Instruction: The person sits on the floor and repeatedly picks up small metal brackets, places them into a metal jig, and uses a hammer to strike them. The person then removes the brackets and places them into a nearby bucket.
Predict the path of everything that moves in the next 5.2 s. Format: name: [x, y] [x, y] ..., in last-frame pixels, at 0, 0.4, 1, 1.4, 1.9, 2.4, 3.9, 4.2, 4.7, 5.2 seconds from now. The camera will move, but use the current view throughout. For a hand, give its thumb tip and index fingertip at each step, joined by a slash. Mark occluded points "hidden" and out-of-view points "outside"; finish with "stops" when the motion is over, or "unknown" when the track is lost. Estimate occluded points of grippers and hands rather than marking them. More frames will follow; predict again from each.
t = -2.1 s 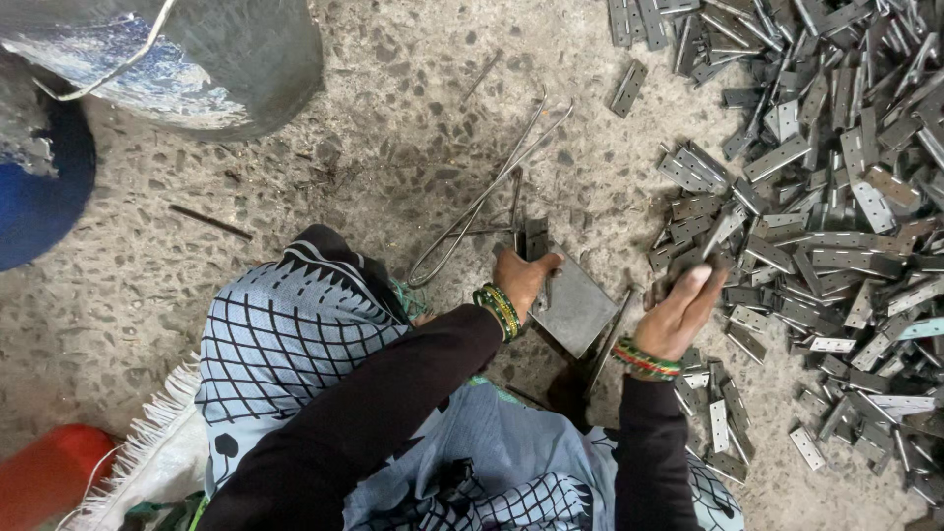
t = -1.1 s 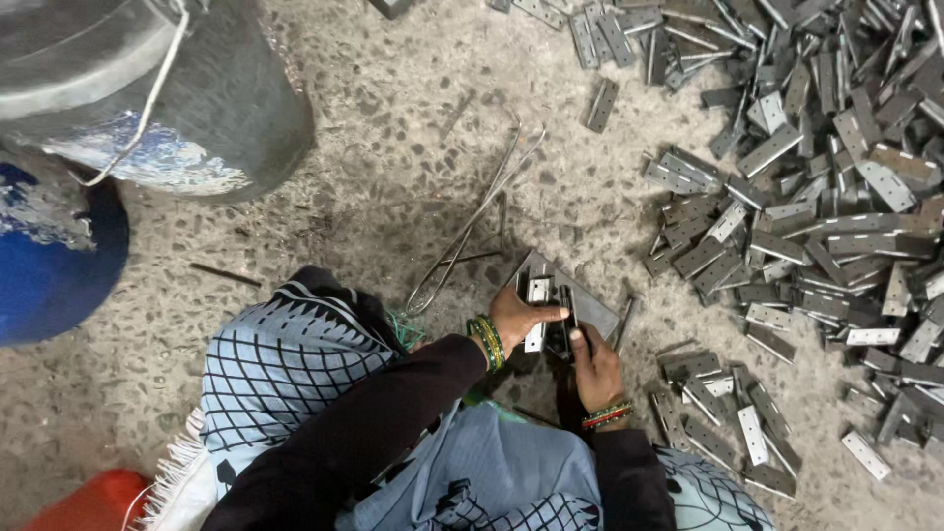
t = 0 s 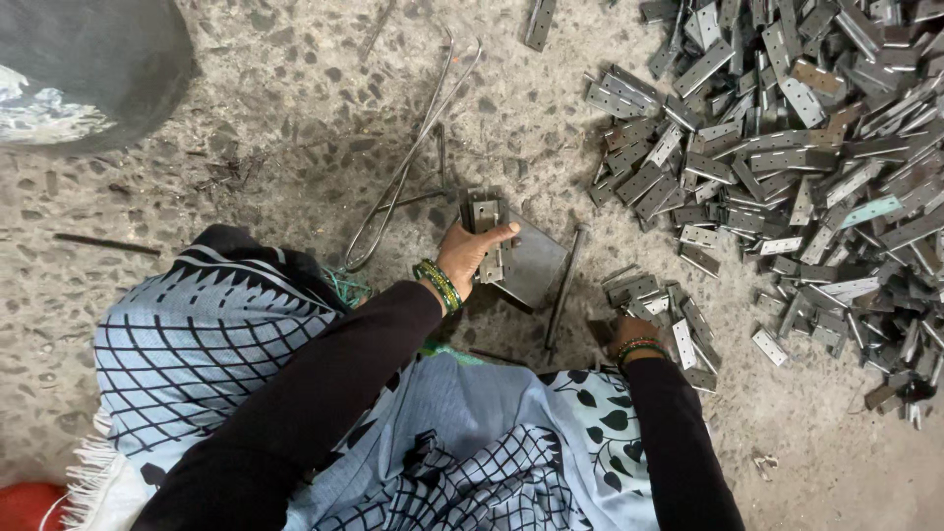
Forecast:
long steel bolt used as a hammer: [563, 288] [563, 288] [563, 288] [563, 288] [563, 288] [563, 288] [560, 265] [581, 266] [536, 261] [520, 262]
stack of metal hinges: [485, 239] [479, 228] [484, 251] [480, 250] [487, 249] [485, 250] [519, 240] [524, 256] [525, 253] [535, 251]
metal hinge: [605, 330] [712, 232] [533, 264] [529, 255] [590, 252] [524, 252] hidden hidden hidden hidden
left hand: [516, 227]/[503, 225] [506, 219]/[493, 230] [512, 243]/[491, 245] [511, 250]/[496, 251] [513, 244]/[488, 239] [517, 243]/[492, 236] [533, 266]/[532, 234] [528, 275]/[539, 245] [528, 278]/[532, 241] [528, 272]/[531, 235]
right hand: [606, 347]/[618, 330] [685, 248]/[730, 234] [540, 267]/[553, 262] [518, 269]/[558, 259] [590, 257]/[582, 247] [530, 273]/[528, 261] [550, 299]/[569, 298] [583, 287]/[569, 296] [545, 299]/[560, 268] [527, 303]/[538, 279]

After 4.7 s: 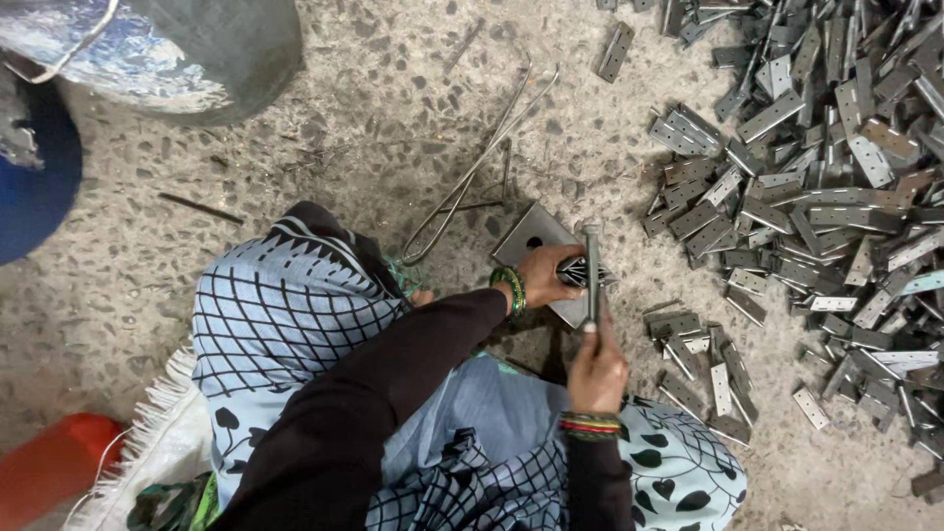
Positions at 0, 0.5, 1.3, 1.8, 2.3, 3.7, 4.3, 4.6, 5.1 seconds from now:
long steel bolt used as a hammer: [593, 280] [570, 279] [647, 289] [626, 293] stops
stack of metal hinges: [580, 273] [590, 272] [577, 249] hidden hidden hidden hidden hidden hidden
stack of metal hinges: hidden hidden hidden hidden [675, 326] [566, 276] [566, 273] [565, 268] [559, 263]
metal hinge: hidden hidden hidden hidden hidden [690, 310] [690, 310] [690, 310] [668, 323]
left hand: [579, 297]/[587, 262] [580, 291]/[588, 257] [579, 270]/[576, 242] unknown
right hand: [597, 317]/[615, 290] [577, 320]/[591, 299] [642, 330]/[653, 321] [658, 337]/[667, 322] [686, 352]/[706, 337] [580, 284]/[553, 278] [592, 284]/[567, 288] [594, 276]/[577, 287] [673, 335]/[675, 305]

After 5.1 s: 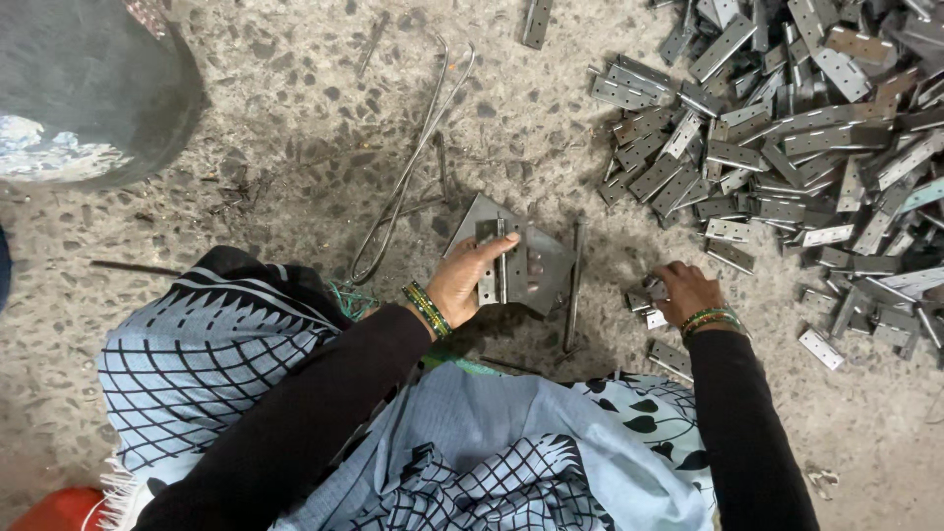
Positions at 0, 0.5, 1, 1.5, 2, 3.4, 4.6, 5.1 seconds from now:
stack of metal hinges: [500, 263] [496, 254] [480, 256] [487, 266] [487, 264] [479, 258] [479, 231] [496, 252]
metal hinge: [646, 296] [707, 226] [529, 267] [515, 260] [510, 265] hidden hidden hidden
metal hinge: [659, 319] [659, 319] [659, 319] [659, 319] [659, 319] [590, 242] [507, 257] hidden
metal hinge: [719, 345] [719, 345] [719, 345] [719, 345] [719, 345] [719, 345] [719, 345] [746, 328]
left hand: [512, 242]/[519, 242] [518, 247]/[501, 236] [518, 263]/[508, 264] [519, 265]/[508, 258] [498, 229]/[504, 246] [503, 245]/[499, 249] [509, 236]/[504, 233] [517, 246]/[507, 244]
right hand: [659, 304]/[657, 272] [697, 230]/[711, 216] [533, 279]/[547, 263] [528, 283]/[526, 269] [529, 274]/[529, 259] [584, 259]/[575, 245] [529, 294]/[528, 264] [727, 345]/[753, 327]

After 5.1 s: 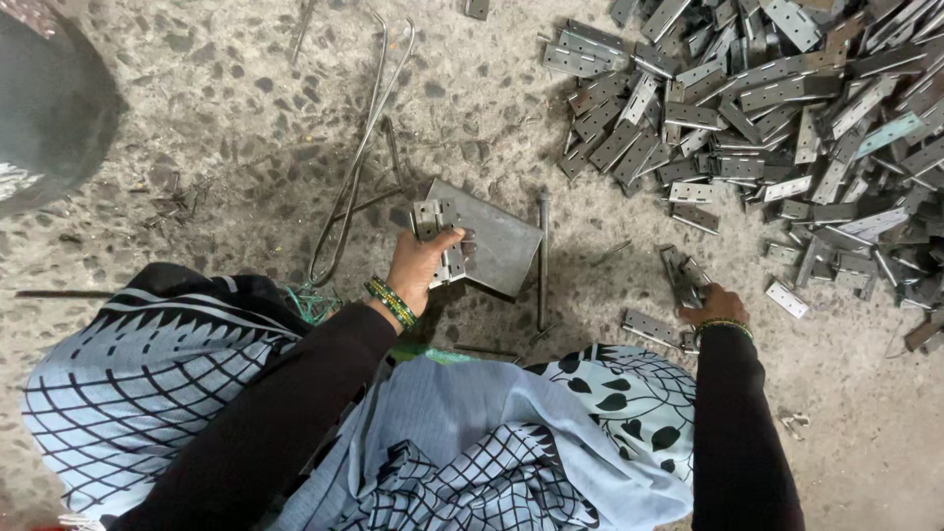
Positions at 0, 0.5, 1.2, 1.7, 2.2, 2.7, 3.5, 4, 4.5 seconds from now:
stack of metal hinges: [438, 240] [427, 238] [418, 237] [425, 235] [430, 234] [435, 237] [447, 235] [449, 247] [434, 237]
metal hinge: [693, 291] [640, 192] [452, 243] [470, 241] [470, 243] hidden hidden hidden hidden
metal hinge: [651, 327] [651, 327] [651, 327] [651, 327] [651, 327] [651, 327] [690, 178] [501, 254] [468, 253]
left hand: [459, 233]/[450, 232] [455, 236]/[450, 233] [461, 239]/[443, 237] [452, 232]/[442, 232] [451, 237]/[446, 229] [455, 229]/[452, 225] [468, 229]/[451, 229] [480, 241]/[448, 225] [469, 236]/[456, 224]
right hand: [678, 309]/[701, 289] [639, 214]/[654, 210] [463, 264]/[471, 246] [489, 249]/[483, 249] [495, 243]/[488, 241] [544, 281]/[539, 258] [668, 210]/[699, 165] [500, 262]/[517, 237] [477, 269]/[490, 246]

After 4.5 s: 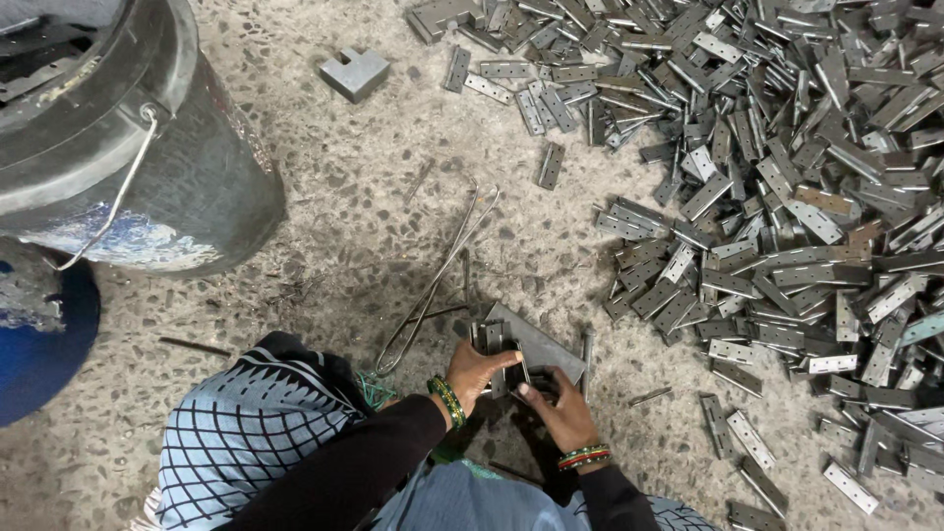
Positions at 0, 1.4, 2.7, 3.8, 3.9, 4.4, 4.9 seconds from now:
metal hinge: [717, 425] [728, 404] [528, 365] hidden hidden hidden hidden
metal hinge: [751, 440] [751, 440] [751, 440] [745, 415] [722, 378] [571, 359] [536, 358]
left hand: [520, 358]/[509, 346] [520, 355]/[514, 349] [513, 358]/[497, 352] [511, 354]/[505, 347] [511, 353]/[506, 349] [505, 346]/[495, 341] [515, 353]/[504, 348]
right hand: [522, 389]/[536, 371] [730, 395]/[727, 396] [546, 373]/[540, 366] [729, 414]/[747, 409] [723, 377]/[731, 374] [584, 364]/[569, 371] [540, 373]/[540, 369]

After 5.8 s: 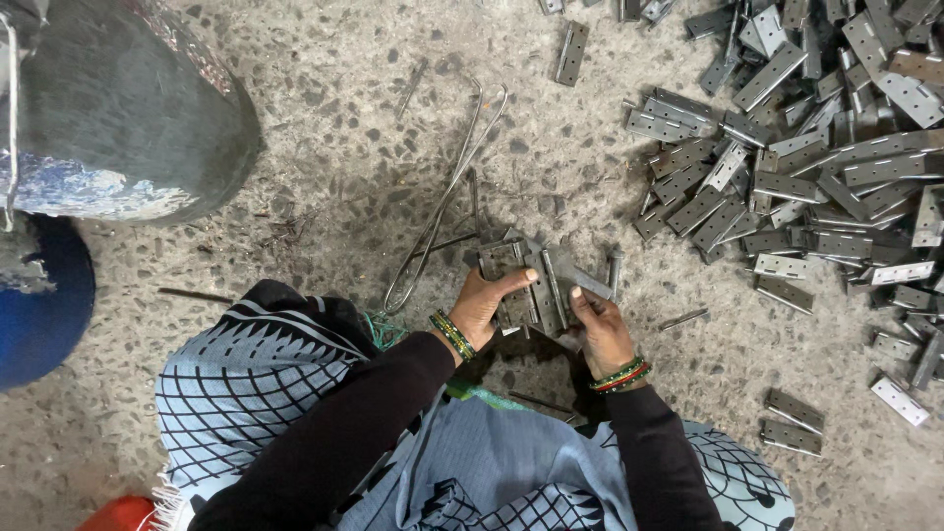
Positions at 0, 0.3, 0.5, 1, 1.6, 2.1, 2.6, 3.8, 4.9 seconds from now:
stack of metal hinges: [507, 283] [512, 280] [512, 275] [534, 281] [518, 284] [526, 278] [523, 283] [521, 286] [515, 291]
metal hinge: [547, 289] [525, 284] hidden hidden hidden hidden hidden hidden hidden
metal hinge: [795, 410] [795, 410] [795, 410] [810, 411] [810, 282] [597, 294] [592, 296] [615, 288] [542, 294]
left hand: [531, 276]/[522, 261] [531, 276]/[525, 271] [532, 273]/[526, 273] [532, 269]/[535, 259] [536, 270]/[531, 258] [536, 266]/[528, 257] [536, 271]/[526, 267] [532, 274]/[528, 268] [538, 286]/[532, 277]
right hand: [576, 289]/[562, 289] [519, 334]/[537, 283] [519, 347]/[522, 304] [805, 425]/[826, 399] [779, 297]/[827, 275] [596, 315]/[617, 286] [591, 317]/[625, 299] [624, 303]/[631, 281] [543, 330]/[557, 302]

